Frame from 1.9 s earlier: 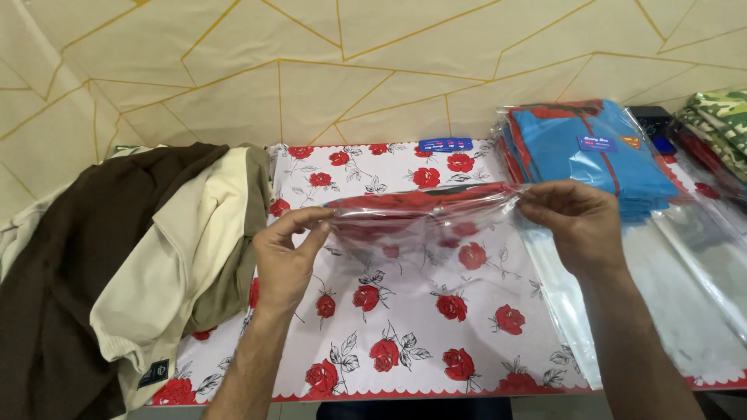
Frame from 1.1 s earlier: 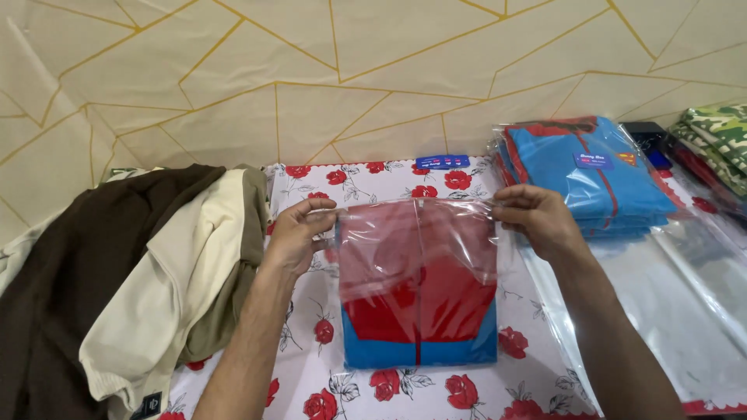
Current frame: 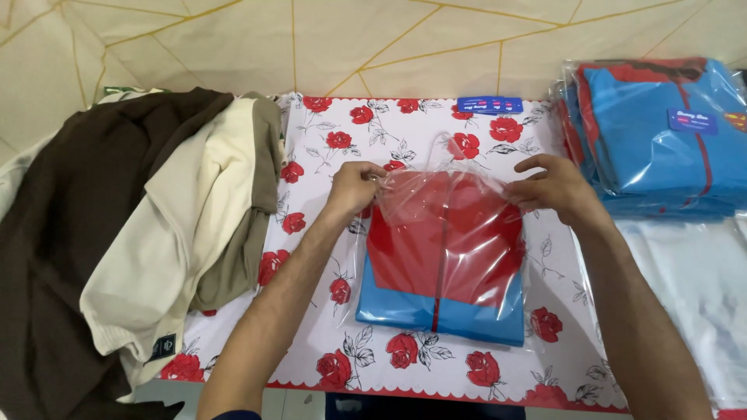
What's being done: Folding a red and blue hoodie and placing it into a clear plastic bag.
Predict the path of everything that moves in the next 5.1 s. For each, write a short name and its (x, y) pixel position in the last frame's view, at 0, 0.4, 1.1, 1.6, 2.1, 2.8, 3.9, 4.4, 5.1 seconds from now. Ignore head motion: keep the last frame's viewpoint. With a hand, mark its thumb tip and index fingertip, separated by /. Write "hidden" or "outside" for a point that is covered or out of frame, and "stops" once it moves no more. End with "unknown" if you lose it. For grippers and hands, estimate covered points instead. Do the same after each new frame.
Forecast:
left hand: (383, 187)/(393, 174) (364, 174)/(376, 164) (372, 163)/(374, 157) (369, 154)/(366, 154) (366, 151)/(364, 151) (365, 152)/(370, 144) (372, 155)/(376, 143) (359, 151)/(370, 156) (370, 196)/(373, 177)
right hand: (505, 188)/(516, 170) (525, 186)/(523, 173) (522, 179)/(519, 169) (512, 159)/(511, 162) (503, 165)/(508, 160) (507, 160)/(506, 151) (516, 165)/(516, 160) (509, 195)/(510, 174) (513, 231)/(507, 223)

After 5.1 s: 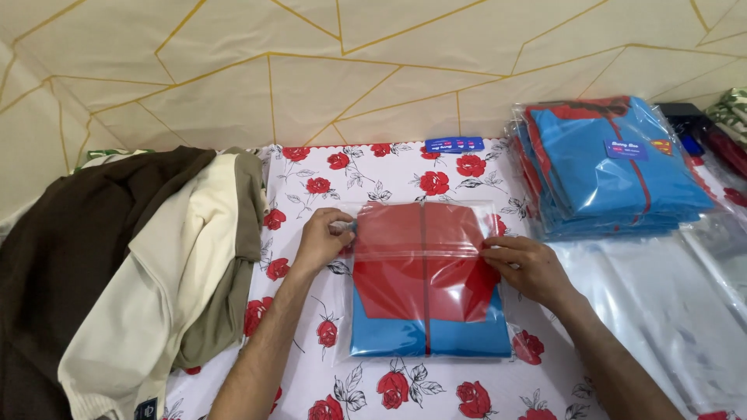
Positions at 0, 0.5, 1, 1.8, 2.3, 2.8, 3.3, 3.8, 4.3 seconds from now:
red and blue hoodie in a clear plastic bag: (426, 279) (426, 279) (427, 278) (446, 281) (458, 284) (495, 271) (480, 263) (444, 278) (444, 282)
left hand: (352, 238)/(354, 219) (354, 242)/(348, 238) (354, 231)/(351, 232) (396, 202)/(402, 194) (414, 193)/(411, 178) (414, 226)/(434, 194) (400, 222)/(409, 217) (391, 213)/(381, 214) (365, 218)/(358, 212)
right hand: (488, 260)/(481, 254) (485, 261)/(482, 262) (464, 248)/(482, 241) (381, 164)/(385, 157) (414, 167)/(419, 158) (486, 165)/(490, 179) (569, 160)/(572, 165) (502, 203)/(501, 207) (497, 221)/(498, 221)

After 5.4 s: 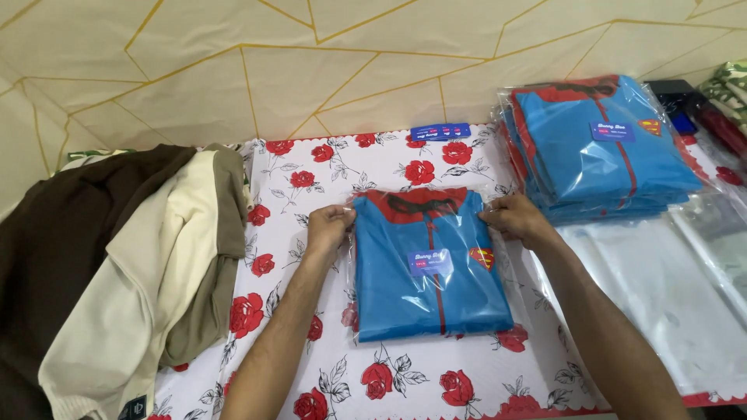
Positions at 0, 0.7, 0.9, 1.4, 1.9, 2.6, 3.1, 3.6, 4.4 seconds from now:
red and blue hoodie in a clear plastic bag: (428, 264) (430, 262) (430, 262) (427, 262) (441, 240) (604, 154) (587, 143) (616, 130) (594, 136)
left hand: (355, 212)/(354, 210) (346, 194)/(347, 206) (349, 191)/(349, 198) (353, 211)/(350, 218) (360, 194)/(362, 193) (521, 100)/(518, 99) (513, 101)/(509, 102) (626, 96)/(590, 63) (625, 114)/(586, 89)
right hand: (481, 213)/(484, 208) (482, 209)/(486, 211) (484, 210)/(487, 214) (482, 207)/(485, 216) (512, 191)/(514, 190) (692, 86)/(692, 85) (654, 81)/(656, 78) (642, 60)/(648, 48) (615, 87)/(614, 78)

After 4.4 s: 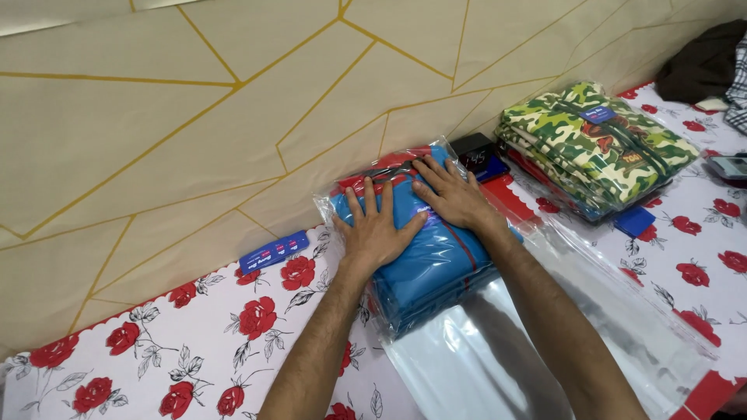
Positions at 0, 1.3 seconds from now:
left hand: (426, 212)/(389, 185) (326, 288)/(303, 249)
right hand: (411, 181)/(413, 163) (376, 223)/(376, 205)

